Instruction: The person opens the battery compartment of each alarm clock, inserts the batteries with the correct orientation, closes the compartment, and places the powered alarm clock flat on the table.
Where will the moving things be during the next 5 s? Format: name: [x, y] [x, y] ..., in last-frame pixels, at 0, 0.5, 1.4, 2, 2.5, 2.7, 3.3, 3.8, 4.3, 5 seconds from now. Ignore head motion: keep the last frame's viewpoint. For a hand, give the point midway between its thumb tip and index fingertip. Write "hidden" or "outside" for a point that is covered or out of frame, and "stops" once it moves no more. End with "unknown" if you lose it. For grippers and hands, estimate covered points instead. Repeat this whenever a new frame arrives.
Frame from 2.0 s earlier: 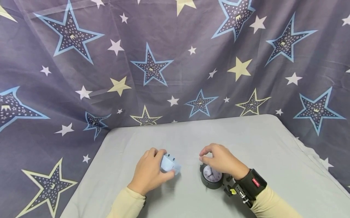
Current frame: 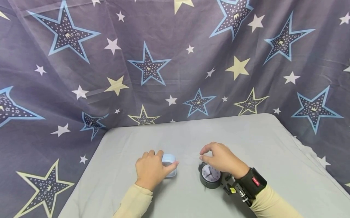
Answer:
left hand: [165, 159] [165, 159] [166, 156] [178, 154] [201, 161] [204, 162] [209, 173] [208, 173] [207, 175] [204, 170]

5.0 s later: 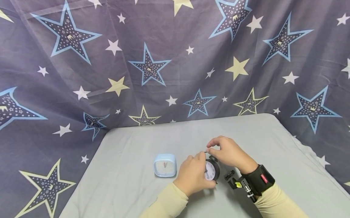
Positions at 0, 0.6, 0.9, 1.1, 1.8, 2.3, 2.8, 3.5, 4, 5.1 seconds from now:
black round twin-bell alarm clock: [211, 171] [210, 173] [210, 172] [209, 173] [208, 169] [208, 166] [207, 170] [205, 171] stops
left hand: [204, 170] [204, 168] [205, 168] [204, 166] [199, 167] [196, 172] [194, 174] [192, 174] [192, 172] [195, 174]
right hand: [204, 147] [203, 147] [204, 147] [204, 147] [203, 147] [205, 147] [204, 148] [208, 156] [208, 164] [205, 168]

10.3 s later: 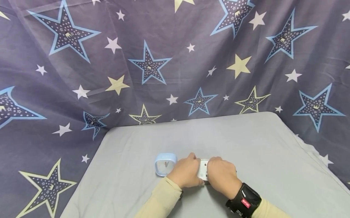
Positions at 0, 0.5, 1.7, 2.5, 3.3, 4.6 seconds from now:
white battery cover: hidden hidden [213, 160] [221, 153] [221, 155] [221, 158]
right hand: [208, 170] [209, 170] [215, 162] [220, 154] [221, 157] [220, 157]

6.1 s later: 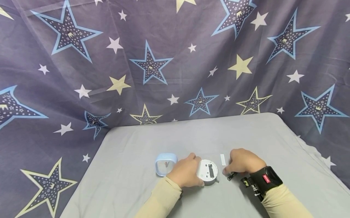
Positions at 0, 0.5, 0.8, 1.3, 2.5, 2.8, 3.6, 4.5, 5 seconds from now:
black AA battery: [232, 176] hidden hidden hidden [220, 162] [216, 162] [211, 169] [211, 172] [211, 173]
right hand: [224, 169] [224, 173] [225, 172] [224, 169] [213, 156] [210, 157] [206, 162] [205, 165] [205, 166]

